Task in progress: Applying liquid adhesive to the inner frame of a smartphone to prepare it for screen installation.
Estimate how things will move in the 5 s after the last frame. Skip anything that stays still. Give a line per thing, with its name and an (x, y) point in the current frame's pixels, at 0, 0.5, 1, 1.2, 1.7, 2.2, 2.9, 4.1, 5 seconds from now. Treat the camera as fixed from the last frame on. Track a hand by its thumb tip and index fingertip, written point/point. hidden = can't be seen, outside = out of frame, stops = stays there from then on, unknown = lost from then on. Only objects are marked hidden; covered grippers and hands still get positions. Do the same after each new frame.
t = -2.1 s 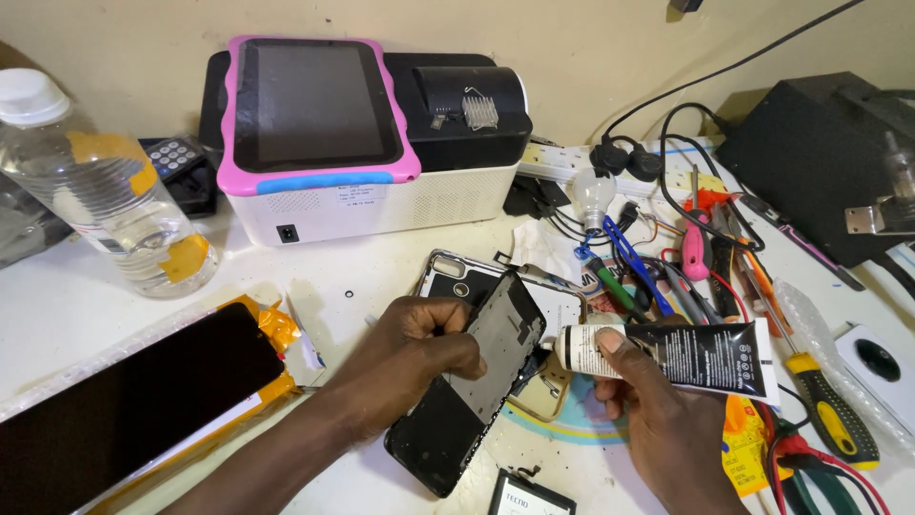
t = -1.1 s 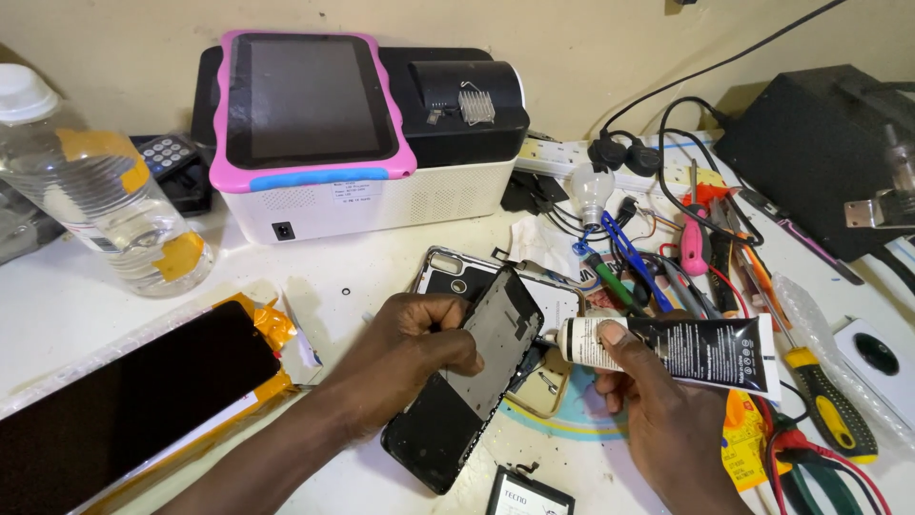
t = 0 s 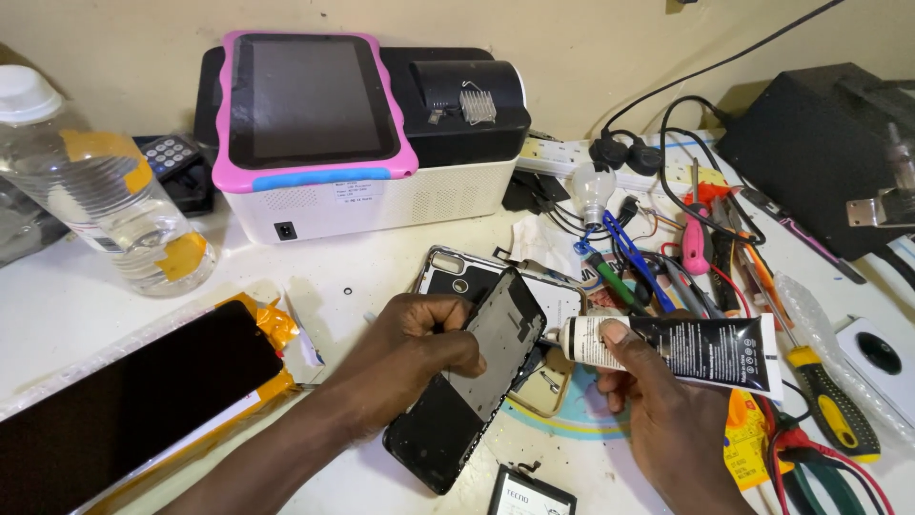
black and silver smartphone inner frame: (467, 382) (468, 382) (468, 382) (469, 383) (469, 380) (470, 338) (488, 328) (551, 330) (537, 332)
black and white adhesive tube: (672, 348) (674, 348) (675, 349) (675, 349) (675, 347) (701, 340) (720, 324) (751, 321) (760, 315)
left hand: (483, 358)/(428, 351) (481, 355)/(432, 356) (483, 355)/(434, 356) (481, 355)/(435, 356) (482, 354)/(434, 354) (469, 278)/(461, 298) (420, 226)/(495, 277) (419, 230)/(522, 282) (452, 278)/(519, 260)
right hand: (609, 335)/(608, 353) (609, 331)/(605, 344) (610, 332)/(612, 353) (609, 342)/(608, 351) (609, 340)/(603, 356) (661, 320)/(640, 322) (733, 300)/(718, 290) (768, 297)/(749, 276) (794, 287)/(749, 250)

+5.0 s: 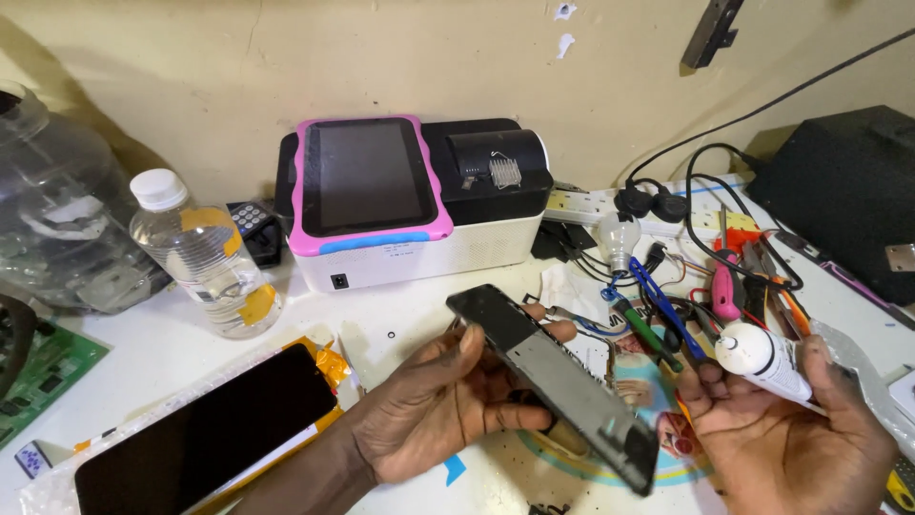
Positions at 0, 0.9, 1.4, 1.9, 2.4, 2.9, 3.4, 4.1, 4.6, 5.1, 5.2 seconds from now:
black and silver smartphone inner frame: (558, 383) (507, 431) (515, 472) (518, 493) (536, 470) (544, 489) (544, 492) (547, 480) (535, 462) (521, 440) (516, 440)
black and white adhesive tube: (786, 369) (724, 351) (749, 370) (743, 368) (722, 367) (730, 377) (739, 382) (739, 385) (731, 381) (759, 358) (757, 354)
left hand: (481, 334)/(541, 316) (505, 338)/(596, 405) unknown
right hand: (815, 343)/(772, 303) (704, 351)/(679, 349) (722, 361)/(658, 343) (727, 372)/(671, 351) (725, 354)/(698, 333) (742, 367)/(719, 352) (749, 377)/(723, 349) (729, 380)/(691, 368) (720, 370)/(670, 387) (758, 346)/(685, 352) (777, 343)/(703, 336)

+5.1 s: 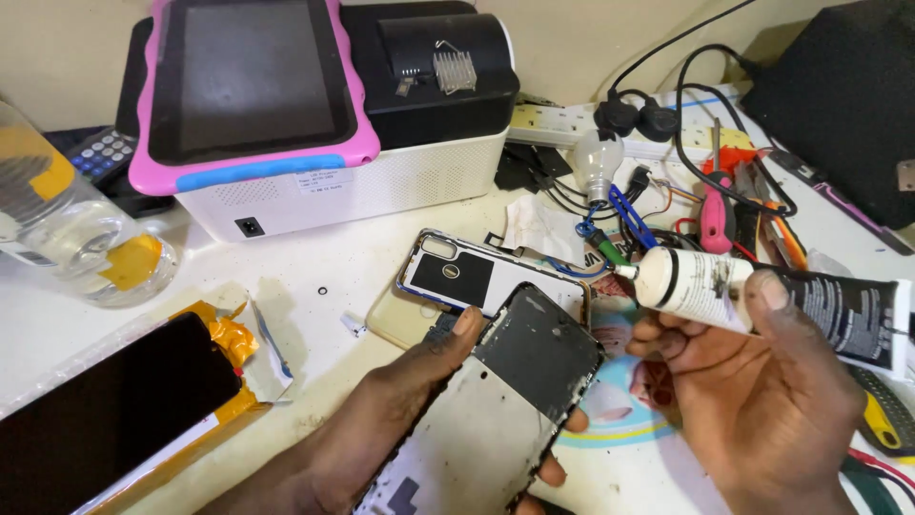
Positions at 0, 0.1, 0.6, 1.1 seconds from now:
black and silver smartphone inner frame: (479, 415) (472, 418) (431, 485) outside
black and white adhesive tube: (772, 303) (772, 299) (831, 324) outside
left hand: (468, 313)/(564, 413) (457, 311)/(551, 406) (461, 338)/(448, 380) outside/(690, 514)
right hand: (772, 289)/(679, 297) (801, 285)/(705, 278) (835, 327)/(785, 231) (689, 459)/(702, 427)

